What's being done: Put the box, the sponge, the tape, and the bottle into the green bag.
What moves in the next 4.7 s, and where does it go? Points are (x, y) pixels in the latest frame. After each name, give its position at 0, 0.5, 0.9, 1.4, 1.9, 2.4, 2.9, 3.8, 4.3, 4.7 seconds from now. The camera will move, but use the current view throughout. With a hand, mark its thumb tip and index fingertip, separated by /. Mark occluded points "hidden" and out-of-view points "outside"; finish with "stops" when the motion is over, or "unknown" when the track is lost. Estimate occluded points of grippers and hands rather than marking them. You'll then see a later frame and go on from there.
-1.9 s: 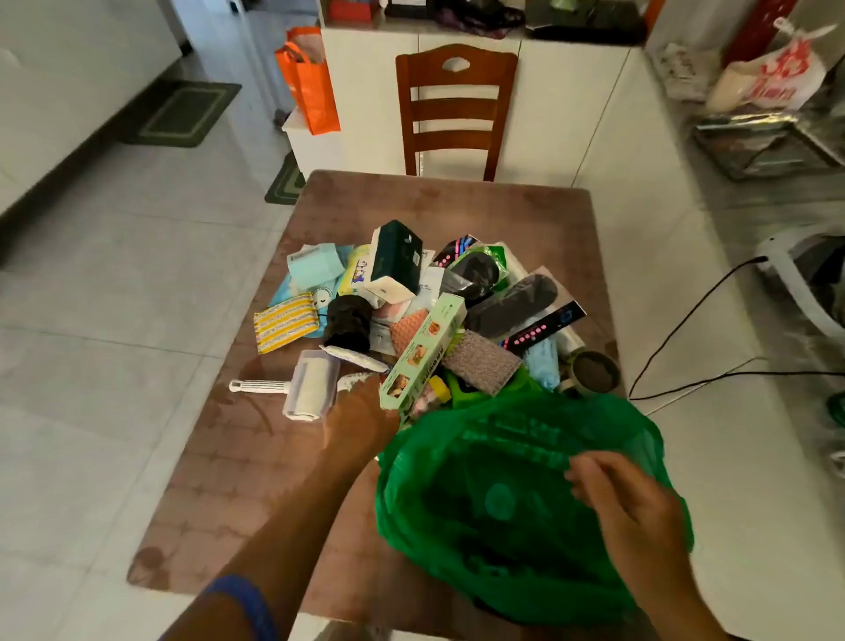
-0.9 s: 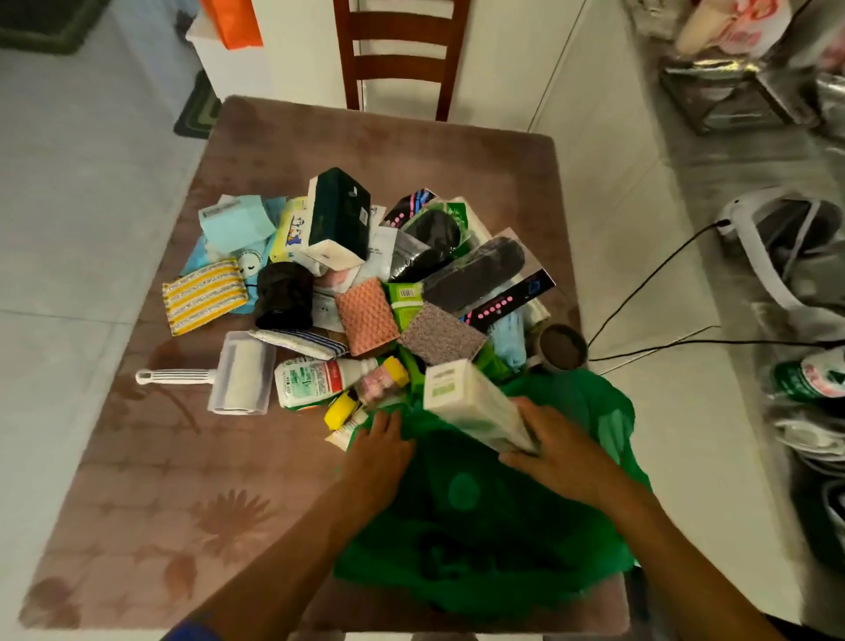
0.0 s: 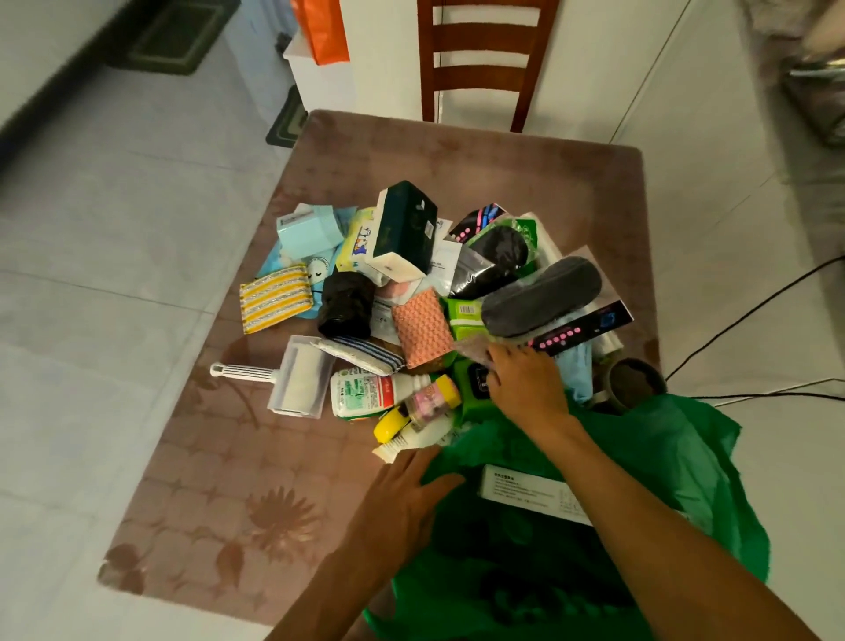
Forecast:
green shopping bag: (568, 535) (571, 524) (553, 532) (554, 542) (584, 546) (582, 551) (567, 553) (576, 560) (547, 549) (561, 554)
grey-mauve sponge: (475, 349) (520, 537) stops
green wipes pack with black lid: (478, 386) (478, 386) (489, 379) (503, 362) (483, 576) (508, 573) stops
small pink jar with yellow lid: (433, 398) (433, 398) (433, 398) (433, 398) (433, 398) (433, 398) (477, 367) (587, 562) stops
dark mug: (631, 385) (631, 385) (631, 385) (631, 385) (631, 385) (631, 385) (631, 385) (635, 386) (668, 520) (637, 579)
left hand: (426, 524)/(457, 482) (426, 519)/(447, 460) (415, 509)/(447, 442) (421, 506)/(449, 468) (424, 510)/(460, 426) (429, 510)/(449, 434) (431, 513)/(463, 468) (438, 518)/(468, 472) (526, 523)/(550, 505) (508, 498)/(534, 459)
right hand: (490, 363)/(498, 342) (501, 498)/(508, 489) (498, 407)/(480, 351) (509, 397)/(514, 332) (486, 620)/(467, 546) (472, 463)/(475, 453) (461, 381)/(483, 337) (616, 412)/(615, 403) (660, 527)/(658, 498) (620, 572)/(618, 565)

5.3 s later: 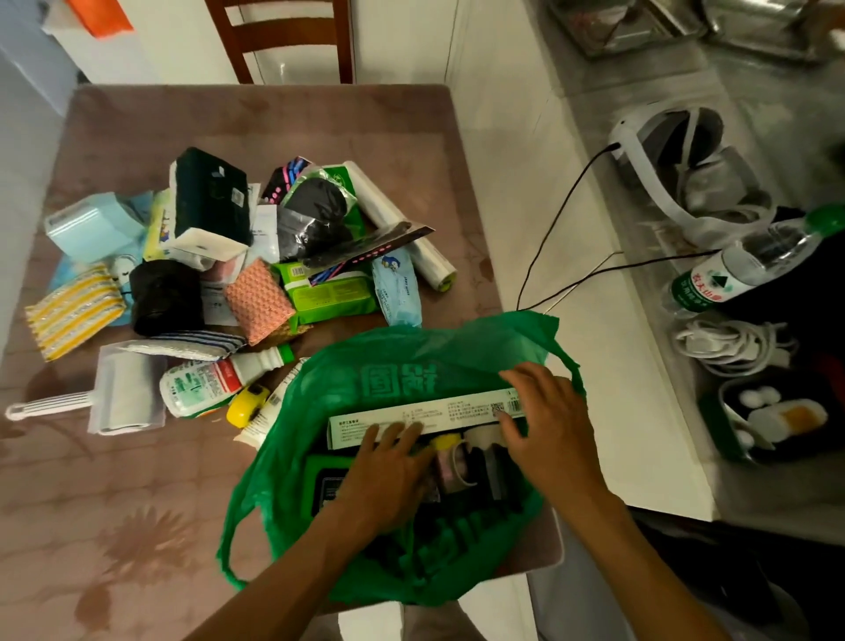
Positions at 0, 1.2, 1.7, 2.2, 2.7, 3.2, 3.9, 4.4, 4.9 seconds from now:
green shopping bag: (403, 463) (403, 463) (424, 457) (415, 470) (423, 466) (414, 468) (395, 472) (402, 491) (385, 476)
yellow tape measure: (247, 406) (339, 418) (399, 387) (380, 380) stops
white printed packet: (272, 408) (272, 408) (272, 408) (264, 395) (379, 446) (362, 476) stops
tan woven sponge: (349, 348) (349, 348) (349, 348) (349, 348) (349, 348) (349, 348) (329, 369) (329, 327) (301, 463)
left hand: (421, 486)/(430, 450) (353, 449)/(346, 414) (243, 431)/(251, 412) (251, 422)/(259, 401) (368, 435)/(351, 426) (282, 401)/(295, 392) (287, 423)/(282, 440) (293, 417)/(307, 409) (282, 428)/(303, 387)
right hand: (504, 413)/(506, 377) (334, 412)/(342, 381) (430, 429)/(430, 400) (457, 429)/(456, 397) (516, 390)/(532, 377) (490, 382)/(503, 360) (336, 343)/(330, 335) (358, 320)/(351, 301) (372, 309)/(405, 279)

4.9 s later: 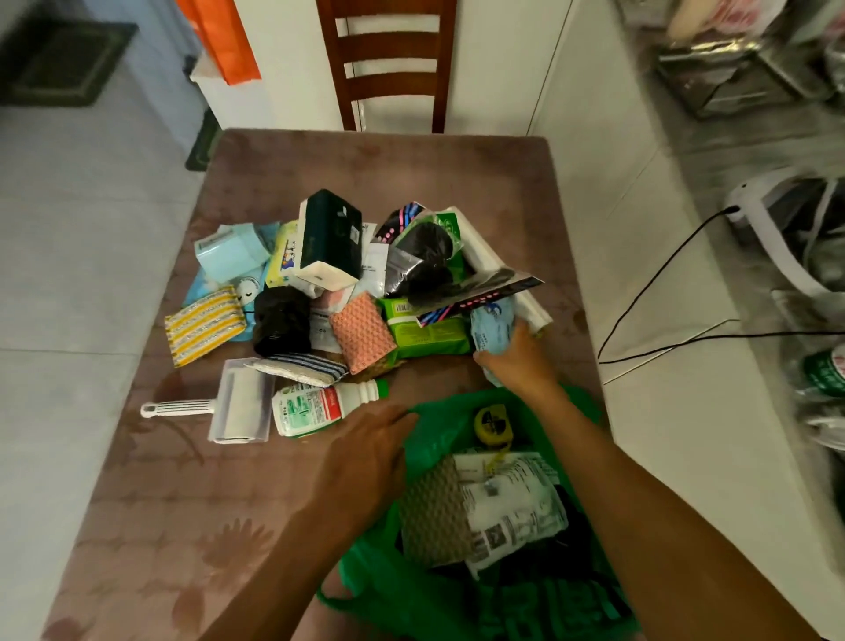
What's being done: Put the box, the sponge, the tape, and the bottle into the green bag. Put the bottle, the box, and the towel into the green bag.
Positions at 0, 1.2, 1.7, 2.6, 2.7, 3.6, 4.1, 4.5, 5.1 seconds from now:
green shopping bag: (482, 529) (505, 532) (498, 508) (507, 496) (523, 501) (519, 471) (498, 475) (489, 479) (476, 483)
light blue wipes packet: (492, 330) (515, 481) stops
white bottle with green cap: (322, 406) (322, 406) (322, 406) (253, 425) (363, 403) (576, 418) hidden hidden hidden
packaged dark insoles: (471, 295) (471, 295) (471, 295) (471, 295) (471, 295) (471, 295) (468, 311) (501, 276) (442, 478)
left hand: (393, 466)/(413, 427) (420, 408)/(421, 421) (380, 419)/(379, 456) (309, 510)/(270, 410) (423, 508)/(378, 383) (514, 411)/(518, 386) (395, 408)/(403, 408) (385, 445)/(392, 377) (371, 449)/(397, 394)
right hand: (475, 353)/(506, 326) (616, 417)/(609, 424) (631, 373)/(657, 350) (739, 334)/(712, 342) (755, 322)/(726, 333) (711, 304)/(721, 295) (447, 335)/(440, 296) (519, 290)/(518, 287) (415, 323)/(411, 296)

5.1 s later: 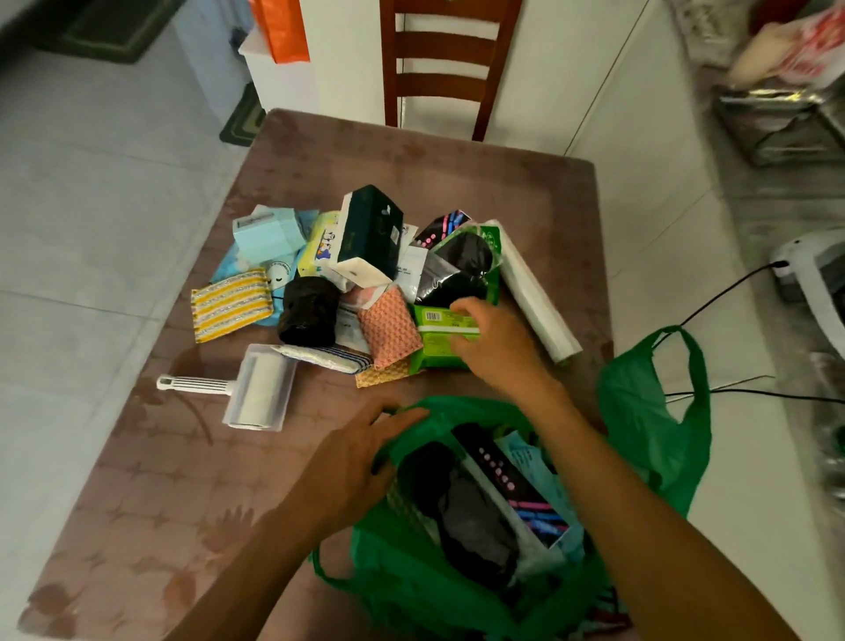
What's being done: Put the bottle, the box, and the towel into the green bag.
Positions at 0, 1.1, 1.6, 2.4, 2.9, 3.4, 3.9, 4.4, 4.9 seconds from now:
green shopping bag: (508, 515) (507, 527) (590, 546) (518, 524) (479, 493) (495, 495) (495, 495) (516, 518) (513, 560)
lime green wipes pack: (449, 337) (428, 503) stops
salmon pink sponge: (388, 325) (388, 325) (388, 325) (388, 325) (370, 327) (513, 434) (548, 431) stops
blue and white striped sponge: (323, 355) (323, 355) (323, 355) (323, 355) (323, 355) (323, 355) (337, 377) (552, 481) (571, 492)
left hand: (396, 459)/(431, 407) (407, 482)/(411, 385) (415, 410)/(438, 415) (405, 457)/(414, 374) (375, 454)/(393, 392) (331, 393)/(336, 361) (337, 371)/(328, 355) (541, 499)/(556, 420) (380, 518)/(358, 500)
right hand: (454, 336)/(452, 307) (508, 461)/(540, 400) outside/(817, 334) (432, 324)/(425, 306) (383, 322)/(388, 315) (527, 430)/(533, 396) (644, 449)/(653, 411) (684, 410)/(697, 384) (696, 358)/(700, 361)

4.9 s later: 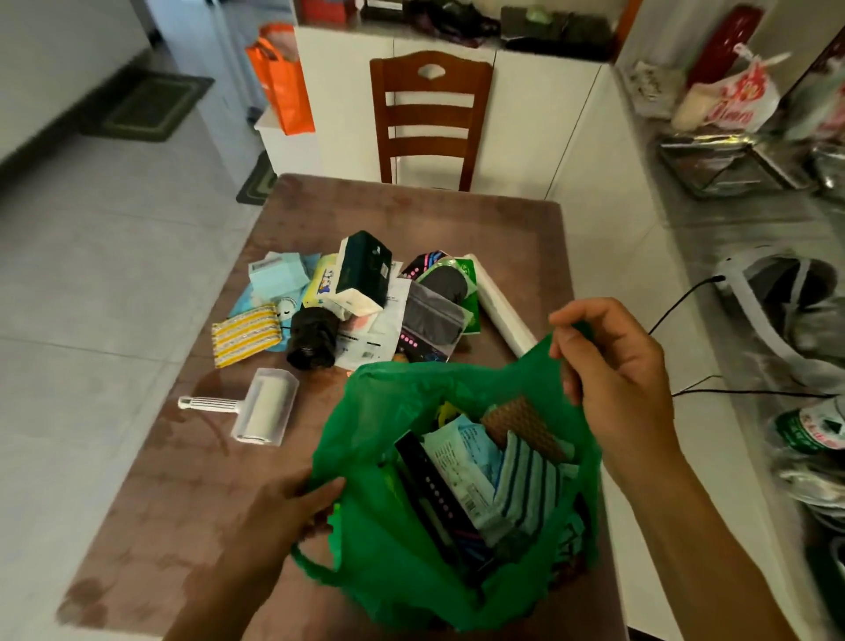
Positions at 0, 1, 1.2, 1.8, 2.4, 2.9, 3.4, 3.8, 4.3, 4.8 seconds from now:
green shopping bag: (456, 489) (483, 468) (494, 475) (476, 460) (461, 473) (472, 464) (468, 436) (462, 441) (457, 461) (455, 464)
white plastic wrap roll: (500, 307) (500, 307) (489, 289) (496, 273) (558, 303) (494, 437) (497, 404) stops
packaged dark insoles: (433, 315) (433, 315) (433, 315) (433, 315) (433, 315) (433, 315) (433, 315) (434, 291) (469, 480) (444, 467)
left hand: (357, 465)/(346, 469) (422, 367)/(412, 344) (414, 412)/(418, 386) (381, 406)/(388, 363) (392, 407)/(416, 355) (367, 410)/(392, 345) (367, 410)/(395, 360) (359, 411)/(383, 352) (365, 425)/(393, 359) (284, 422)/(241, 393)
right hand: (564, 326)/(556, 323) (473, 308)/(474, 296) (486, 337)/(507, 313) (481, 318)/(489, 323) (496, 345)/(514, 303) (492, 457)/(467, 404) (439, 309)/(448, 289) (461, 286)/(477, 286) (505, 442)/(514, 427) (493, 436)/(478, 429)

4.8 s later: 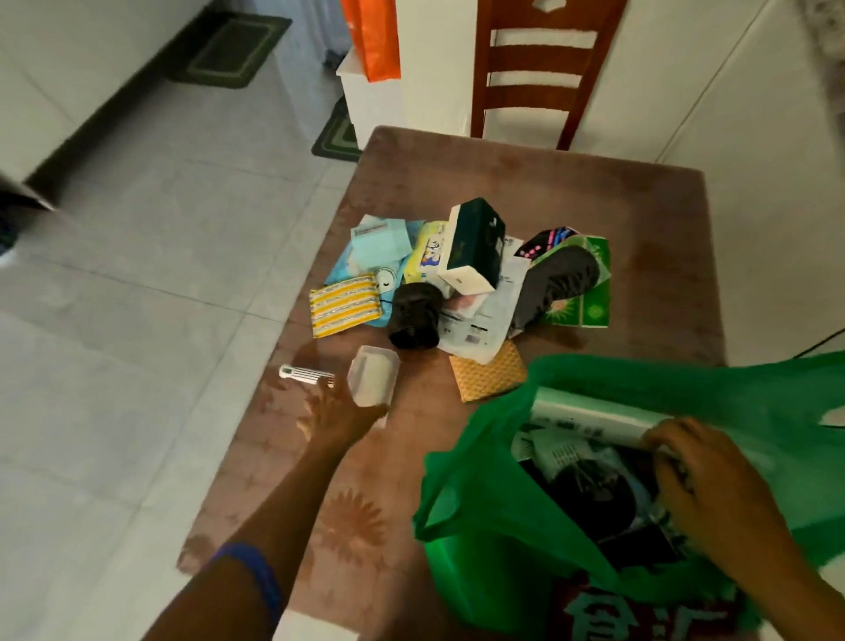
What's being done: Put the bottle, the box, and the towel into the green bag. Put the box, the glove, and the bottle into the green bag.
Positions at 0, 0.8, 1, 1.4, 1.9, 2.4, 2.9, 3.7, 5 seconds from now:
green shopping bag: (621, 502) (637, 508) (640, 525) (667, 533) (619, 532) outside outside (589, 531) (616, 482)
white lint roller with clear cover: (364, 382) (686, 493) (675, 510) (640, 540) stops
left hand: (390, 407)/(345, 370) (633, 529)/(706, 447) (616, 523)/(668, 484) (538, 463)/(482, 393) (645, 515)/(573, 424) (605, 449)/(630, 443) (603, 396)/(633, 423) (365, 521)/(367, 514) (546, 416)/(555, 358)
right hand: (659, 469)/(645, 461) (759, 577)/(702, 551) (808, 599)/(761, 578) (805, 464)/outside (661, 547)/(663, 491) (772, 458)/(838, 481) outside (776, 513)/(814, 489) (575, 284)/(618, 266)

